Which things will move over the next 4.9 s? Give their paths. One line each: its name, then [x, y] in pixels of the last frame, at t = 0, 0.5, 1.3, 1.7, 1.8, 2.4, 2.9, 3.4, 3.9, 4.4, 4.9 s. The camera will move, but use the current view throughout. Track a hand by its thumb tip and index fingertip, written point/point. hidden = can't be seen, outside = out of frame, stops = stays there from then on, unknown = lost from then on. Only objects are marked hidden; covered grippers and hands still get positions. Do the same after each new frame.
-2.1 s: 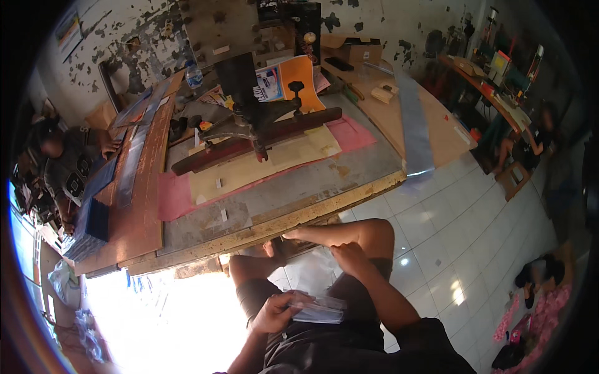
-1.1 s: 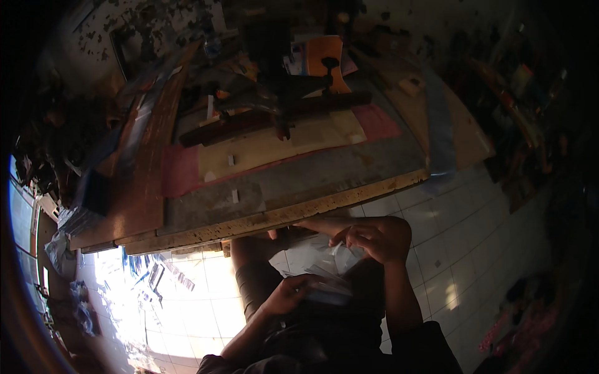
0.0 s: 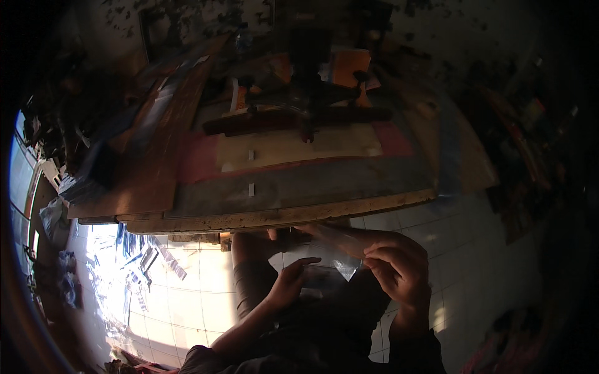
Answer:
stack of clear plastic sheets: [320, 280] [317, 270] [290, 263] [303, 259] [302, 257] [305, 265] [301, 278] [302, 287] [297, 285] stops
clear plastic sleeve: [343, 258] [325, 262] [308, 266] [323, 262] [325, 263] [317, 322] [290, 173] [279, 172] [277, 165] stops
left hand: [308, 275]/[318, 262] [306, 264]/[311, 255] [275, 260]/[282, 252] [290, 256]/[295, 248] [289, 255]/[293, 247] [294, 264]/[299, 259] [289, 279]/[296, 273] [288, 287]/[295, 282] [283, 284]/[289, 277] stops
right hand: [364, 261]/[373, 256] [399, 337]/[408, 322] [312, 280]/[335, 248] [336, 271]/[341, 262] [341, 270]/[344, 264] [339, 314]/[334, 303] [286, 188]/[292, 157] [276, 196]/[276, 169] [272, 176]/[273, 153] stops

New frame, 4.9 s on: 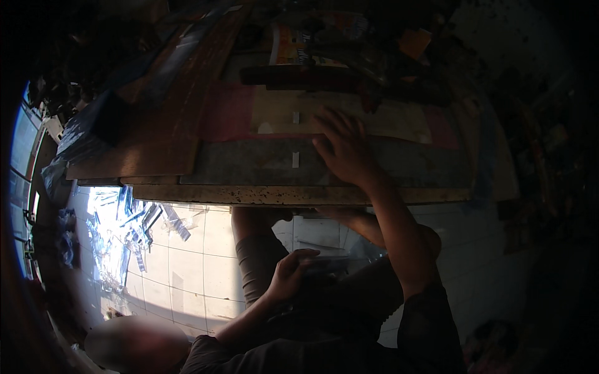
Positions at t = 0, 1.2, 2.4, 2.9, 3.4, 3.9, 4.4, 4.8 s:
right hand: [316, 141]/[318, 117] [317, 152]/[316, 124] [314, 150]/[317, 121] [313, 149]/[316, 122] [372, 205]/[379, 179] [368, 204]/[394, 196] [371, 213]/[393, 198] [372, 209]/[394, 197]

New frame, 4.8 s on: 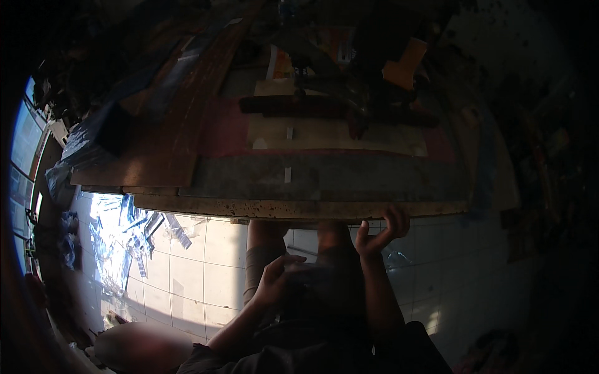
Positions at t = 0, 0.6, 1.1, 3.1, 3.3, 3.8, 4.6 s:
clear plastic sleeve: [314, 147] [314, 147] [314, 147] [321, 135] [318, 142] stops
right hand: [364, 222]/[386, 210] [365, 221]/[384, 209] [365, 221]/[385, 208] [322, 138]/[318, 128] [323, 152]/[321, 140] [324, 152]/[322, 136] [322, 154]/[323, 134]

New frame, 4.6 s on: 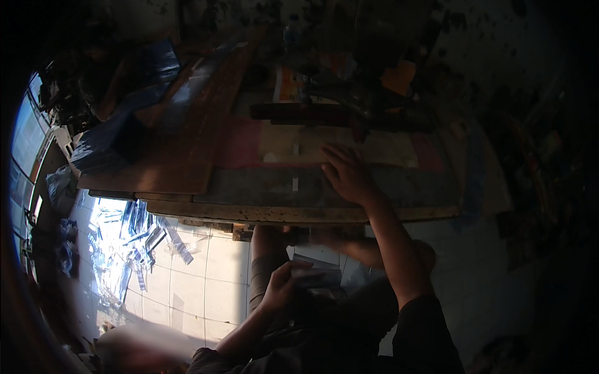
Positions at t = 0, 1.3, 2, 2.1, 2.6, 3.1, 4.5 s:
clear plastic sleeve: [320, 159] [318, 161] [317, 162] [317, 162] [317, 162] [317, 162] [333, 217]
right hand: [325, 167]/[325, 149] [331, 188]/[329, 166] [343, 230]/[364, 220] [343, 230]/[364, 222] [343, 232]/[363, 222] [343, 231]/[362, 223] [355, 225]/[343, 207]

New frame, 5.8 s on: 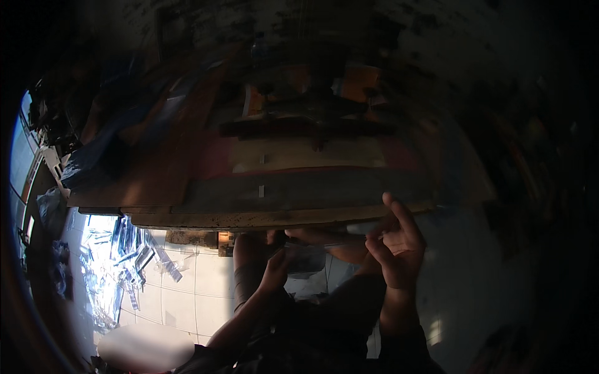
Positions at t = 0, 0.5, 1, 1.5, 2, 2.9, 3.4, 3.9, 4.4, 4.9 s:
stack of clear plastic sheets: [303, 259] [307, 274] [299, 254] [274, 251] [305, 315] [322, 301] stops
clear plastic sleeve: [344, 238] [345, 231] [328, 258] [315, 276] [330, 242] [384, 166] [379, 167] [375, 162] [375, 158] hidden
left hand: [293, 257]/[298, 254] [298, 268]/[304, 264] [284, 252]/[290, 240] [245, 250]/[259, 227] [292, 310]/[306, 299] [307, 294]/[317, 276] [301, 301]/[317, 283] stops
right hand: [369, 243]/[390, 202] [366, 228]/[383, 185] [317, 307]/[304, 301] [338, 267]/[318, 274] [377, 255]/[341, 233] [385, 176]/[401, 151] [385, 176]/[387, 159] [385, 174]/[380, 162] [384, 174]/[386, 172] [382, 203]/[386, 192]

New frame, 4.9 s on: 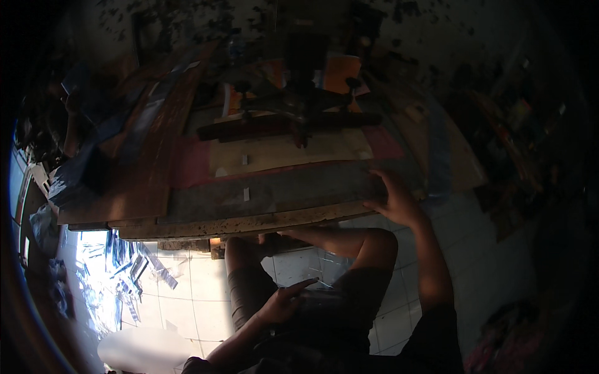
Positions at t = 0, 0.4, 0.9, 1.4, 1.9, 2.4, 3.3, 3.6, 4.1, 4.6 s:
stack of clear plastic sheets: [319, 300] [319, 300] [323, 301] [315, 285] [302, 266] [314, 289] [298, 261] [295, 259] [293, 270] [294, 284]
clear plastic sleeve: hidden hidden [325, 269] [322, 275] [317, 260] [321, 251] hidden hidden [279, 157] [269, 171]
left hand: [296, 299]/[313, 281] [297, 304]/[314, 283] [302, 301]/[316, 283] [300, 285]/[306, 266] [288, 269]/[292, 259] [299, 284]/[306, 274] [285, 262]/[291, 252] [285, 257]/[290, 250] [284, 272]/[288, 264] [282, 284]/[287, 276]
right hand: [370, 196]/[373, 184] [370, 217]/[376, 212] [331, 262]/[333, 261] [346, 295]/[347, 292] [343, 271]/[344, 265] [348, 256]/[348, 254] [352, 338]/[347, 338] [381, 338]/[359, 352] [285, 162]/[291, 145] [274, 194]/[274, 171]

